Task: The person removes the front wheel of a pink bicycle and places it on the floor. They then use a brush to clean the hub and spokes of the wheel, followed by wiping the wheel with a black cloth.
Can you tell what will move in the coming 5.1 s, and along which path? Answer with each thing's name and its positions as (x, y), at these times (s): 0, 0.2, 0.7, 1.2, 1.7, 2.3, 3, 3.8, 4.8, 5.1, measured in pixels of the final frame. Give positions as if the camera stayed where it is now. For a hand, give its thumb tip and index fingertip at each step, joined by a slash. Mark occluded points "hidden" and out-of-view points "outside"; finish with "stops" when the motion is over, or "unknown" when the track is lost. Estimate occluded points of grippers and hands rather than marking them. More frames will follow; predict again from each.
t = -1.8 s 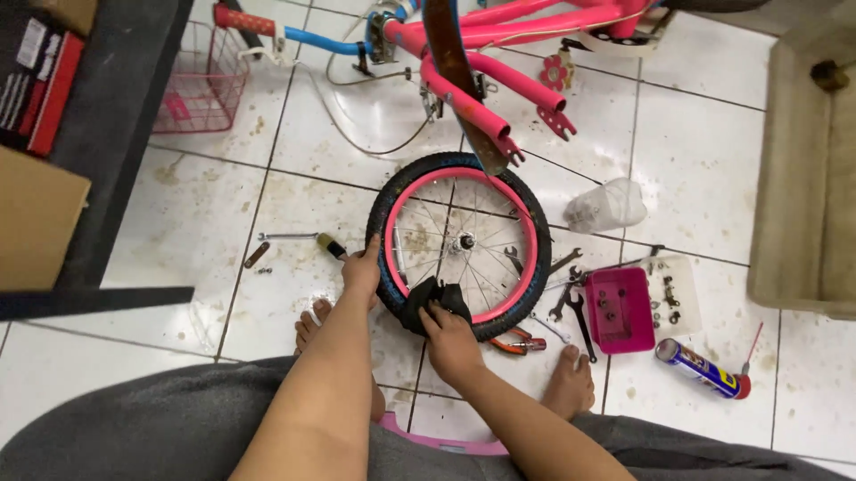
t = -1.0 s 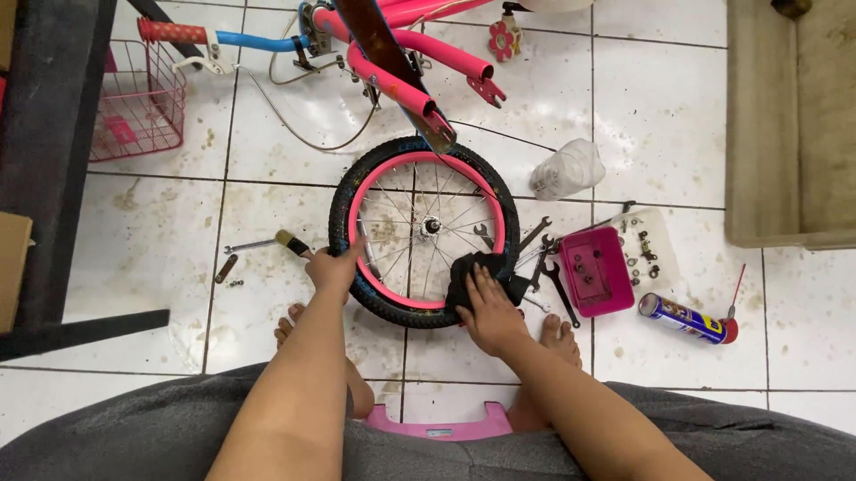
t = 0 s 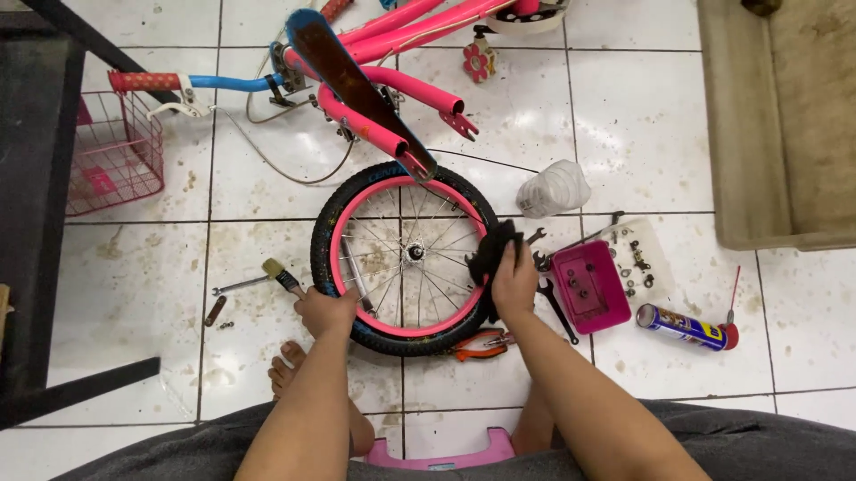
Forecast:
black cloth: (496, 254) (477, 223) (469, 232) (445, 228) (414, 233) (418, 242) (416, 245) (418, 236) (435, 268) (436, 268)
right hand: (506, 247)/(501, 239) (481, 254)/(476, 225) (465, 246)/(465, 215) (453, 241)/(446, 211) (416, 242)/(410, 222) (408, 250)/(415, 237) (414, 247)/(422, 238) (426, 254)/(423, 242) (426, 255)/(427, 248) (428, 258)/(430, 251)

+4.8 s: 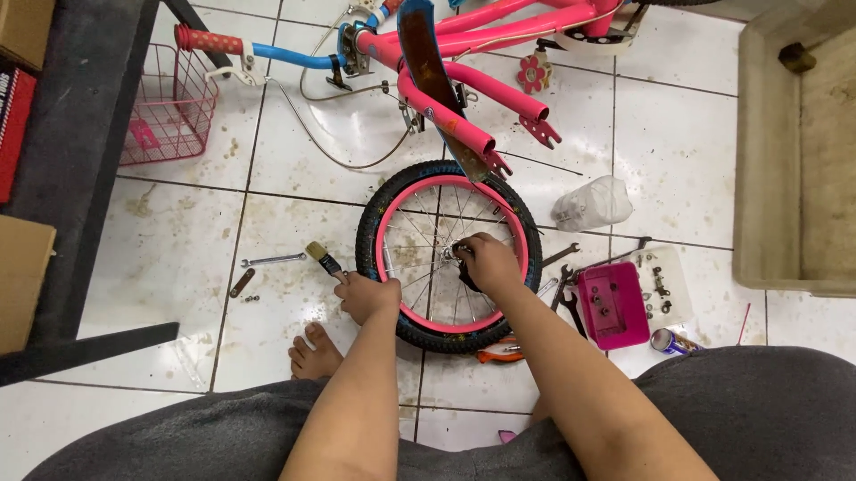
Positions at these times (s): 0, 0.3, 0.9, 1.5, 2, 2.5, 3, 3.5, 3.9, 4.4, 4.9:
black cloth: (467, 266) (467, 267) (466, 270) (469, 272) (476, 274) (487, 215) (451, 247) (451, 246) (446, 238) (467, 226) (504, 216)
right hand: (459, 252)/(460, 245) (461, 255)/(463, 248) (462, 257)/(458, 249) (458, 258)/(465, 249) (464, 259)/(469, 250) (493, 213)/(494, 197) (469, 263)/(469, 251) (469, 256)/(465, 250) (458, 253)/(460, 254) (488, 211)/(486, 207) (513, 215)/(519, 206)

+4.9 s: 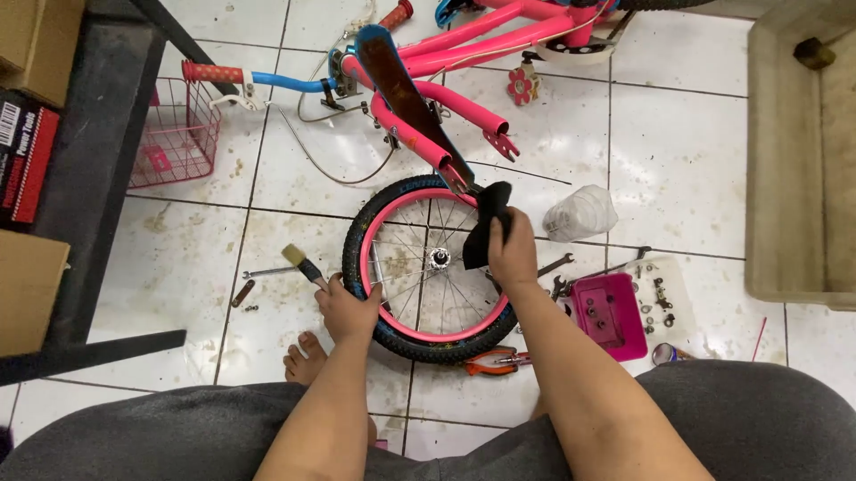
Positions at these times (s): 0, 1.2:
right hand: (493, 223)/(501, 214) (462, 236)/(476, 212)

